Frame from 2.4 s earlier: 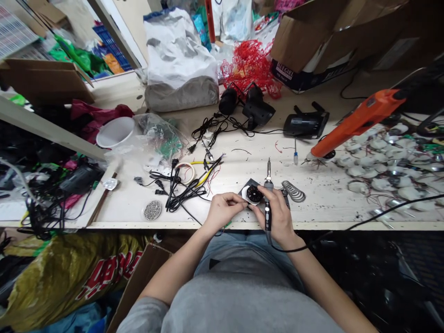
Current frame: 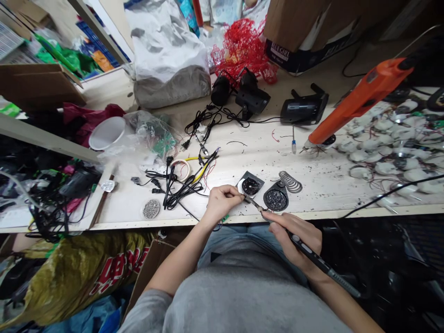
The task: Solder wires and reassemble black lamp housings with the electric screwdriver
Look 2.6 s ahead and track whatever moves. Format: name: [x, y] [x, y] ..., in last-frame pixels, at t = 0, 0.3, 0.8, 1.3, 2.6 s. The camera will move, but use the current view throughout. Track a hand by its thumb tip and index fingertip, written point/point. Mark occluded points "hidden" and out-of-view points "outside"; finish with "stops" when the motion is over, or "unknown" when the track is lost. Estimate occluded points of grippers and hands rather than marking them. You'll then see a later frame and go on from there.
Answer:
soldering iron: [300, 244] [308, 250] [307, 252] [307, 253] [295, 241]
right hand: [274, 223]/[263, 214] [281, 228]/[268, 218] [279, 230]/[268, 221] [280, 229]/[268, 222] [272, 222]/[262, 214]

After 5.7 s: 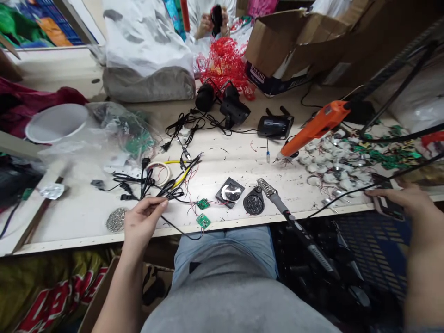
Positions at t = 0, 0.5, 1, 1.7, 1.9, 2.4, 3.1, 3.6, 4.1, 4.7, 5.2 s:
round black and white LED lens module: [231, 192] [231, 192] [231, 192] [231, 187] [221, 180] [222, 180] [221, 179] [229, 181] [203, 171] [217, 180] [220, 175]
green circuit board with black power cord: [203, 203] [202, 205] [202, 205] [195, 192] [185, 184] [185, 198] [186, 199] [192, 196] [169, 184] [200, 200] [191, 173]
left hand: [169, 201]/[163, 200] [171, 198]/[170, 198] [182, 202]/[184, 201] [174, 193]/[176, 194] [170, 187]/[171, 190] [167, 199]/[168, 201] [168, 202]/[169, 204] [163, 195]/[167, 197] [145, 195]/[148, 198] [140, 176]/[149, 177] [108, 154]/[100, 155]

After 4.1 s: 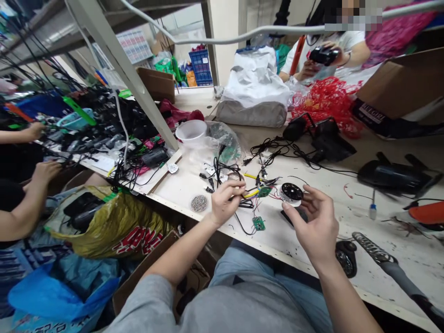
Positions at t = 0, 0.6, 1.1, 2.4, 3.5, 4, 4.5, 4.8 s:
round black and white LED lens module: [291, 192] [299, 207] [306, 203] [200, 195] hidden [173, 171] stops
green circuit board with black power cord: [264, 191] [268, 219] [278, 190] [144, 168] [86, 202] [71, 201] [88, 200] [99, 198]
left hand: [241, 192]/[243, 195] [226, 176]/[231, 179] [223, 154]/[220, 153] [6, 88]/outside [11, 133]/[8, 126] outside outside [45, 150]/[45, 147]
right hand: [284, 202]/[302, 188] [291, 215]/[309, 204] [300, 211]/[321, 200] [192, 208]/[199, 192] outside/[15, 156] [164, 189]/[162, 187] [160, 199]/[158, 197] [159, 200]/[158, 199]

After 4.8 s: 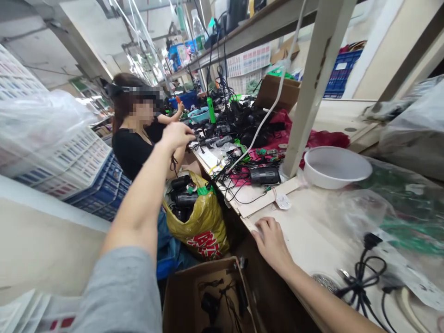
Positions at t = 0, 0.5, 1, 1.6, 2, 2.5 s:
left hand: [192, 136]/[192, 133] [210, 161]/[210, 159] [213, 161]/[214, 158] stops

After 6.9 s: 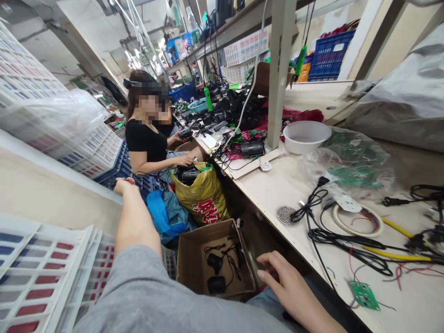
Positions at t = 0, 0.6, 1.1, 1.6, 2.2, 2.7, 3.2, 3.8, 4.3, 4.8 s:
small green circuit board: [364, 295] [364, 295] [364, 295] [364, 295] [364, 295] [364, 295] [364, 295] [401, 301] [424, 327] outside
right hand: [261, 268]/[257, 267] [322, 306]/[314, 298] outside outside outside outside outside [389, 292]/[404, 309] unknown

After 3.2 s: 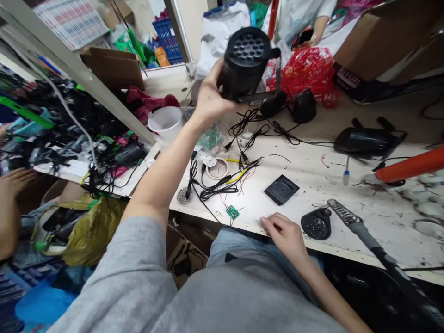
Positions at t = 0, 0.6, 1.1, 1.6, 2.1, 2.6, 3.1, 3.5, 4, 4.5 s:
soldering iron: [376, 250] [376, 250] [394, 267] [389, 298] [303, 261] [292, 250] [294, 257] [291, 257] [354, 287] outside
small green circuit board: [232, 213] [243, 204] [250, 210] [253, 212] [253, 206] [254, 205] [255, 207] [258, 204] [274, 199] outside
black cylindrical lamp housing: [245, 63] [280, 144] [289, 145] stops
left hand: [237, 102]/[232, 61] [265, 146]/[287, 130] [267, 153]/[281, 132] [249, 220]/[247, 212] [246, 219]/[251, 209] [245, 216]/[253, 206] [245, 217]/[255, 206] [243, 217]/[257, 203] [276, 196]/[271, 194] outside
right hand: [264, 216]/[270, 233] [238, 205]/[245, 207] [337, 224]/[368, 226] [317, 257]/[335, 256] [271, 236]/[277, 234] [266, 231]/[271, 229] [269, 235]/[272, 231] [266, 235]/[267, 232] [321, 256]/[329, 256] [364, 304]/[373, 306]

